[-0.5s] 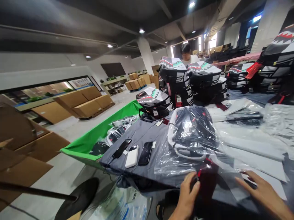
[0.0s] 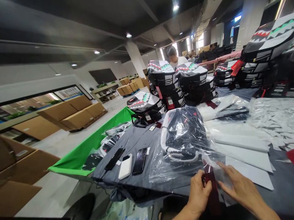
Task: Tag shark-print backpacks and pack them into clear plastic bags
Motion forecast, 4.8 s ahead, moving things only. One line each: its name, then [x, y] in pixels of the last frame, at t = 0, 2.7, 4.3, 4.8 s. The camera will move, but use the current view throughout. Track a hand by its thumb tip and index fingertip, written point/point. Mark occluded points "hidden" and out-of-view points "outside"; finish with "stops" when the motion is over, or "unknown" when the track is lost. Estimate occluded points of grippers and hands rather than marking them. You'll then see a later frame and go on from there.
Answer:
clear plastic bag: [185, 144] [185, 144] [183, 150] [178, 151]
left hand: [208, 183]/[209, 180] [189, 157]/[184, 156] [148, 182]/[152, 179] [148, 189]/[156, 186]

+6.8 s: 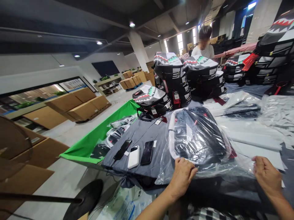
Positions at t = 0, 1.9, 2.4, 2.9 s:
left hand: [197, 170]/[195, 171] [158, 189]/[158, 185] [156, 167]/[160, 166] [195, 166]/[188, 158]

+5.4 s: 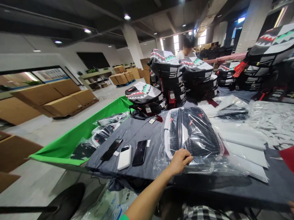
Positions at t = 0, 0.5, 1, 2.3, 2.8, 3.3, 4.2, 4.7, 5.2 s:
black and white shark-print backpack: [192, 133] [189, 132] [189, 132] [192, 135] [193, 135] [190, 133] [191, 134] [157, 121] [118, 107]
clear plastic bag: [193, 141] [189, 138] [189, 138] [192, 140] [193, 140] [189, 138] [190, 139] [156, 126] [114, 111]
left hand: [192, 157]/[190, 163] [192, 156]/[189, 164] [191, 155]/[189, 163] [172, 157]/[172, 160] [172, 157]/[170, 161] [171, 157]/[172, 159] [165, 142]/[164, 142] unknown

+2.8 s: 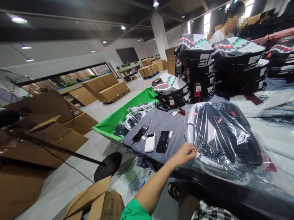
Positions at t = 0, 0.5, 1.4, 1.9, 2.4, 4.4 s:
black and white shark-print backpack: [223, 136] [219, 133] [220, 134] [181, 116] [143, 98] hidden
clear plastic bag: [223, 142] [219, 139] [219, 140] [181, 120] [145, 101] hidden
black and white shark-print backpack: [170, 85] [170, 85] [170, 85] [170, 85] [170, 85] [212, 130]
left hand: [195, 154]/[193, 157] [195, 154]/[195, 156] [189, 137]/[188, 137] unknown

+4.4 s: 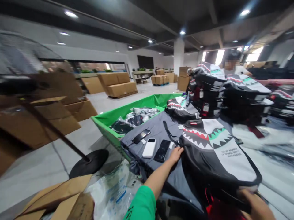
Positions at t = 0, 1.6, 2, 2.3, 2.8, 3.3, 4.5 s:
black and white shark-print backpack: [216, 153] [216, 160] stops
white wrapping sheet: [276, 199] hidden outside outside outside outside outside
left hand: [182, 149]/[183, 152] outside outside outside outside [214, 200]/[212, 207] [221, 210]/[221, 204]

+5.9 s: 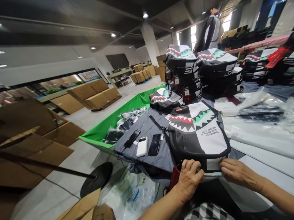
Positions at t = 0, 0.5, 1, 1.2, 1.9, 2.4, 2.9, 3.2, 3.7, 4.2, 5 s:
black and white shark-print backpack: [198, 136] [198, 136] [203, 139] [200, 139] [196, 128] [197, 135] [196, 134] [197, 133] [197, 134] [197, 133] [199, 138]
white wrapping sheet: [211, 174] [208, 176] [213, 132] [209, 129] [207, 148] [212, 169] [214, 167] [214, 166] [216, 169] [217, 170] [212, 174]
left hand: [203, 174]/[202, 174] [200, 176]/[198, 171] [204, 147]/[195, 134] [191, 125]/[191, 125] [193, 153]/[189, 151] [210, 177]/[199, 168] [204, 165]/[208, 157] [207, 167]/[205, 165] [207, 176]/[202, 172] [207, 173]/[203, 172] [204, 181]/[207, 178]
right hand: [224, 169]/[225, 176] [226, 166]/[219, 172] [227, 129]/[224, 126] [222, 133]/[220, 126] unknown

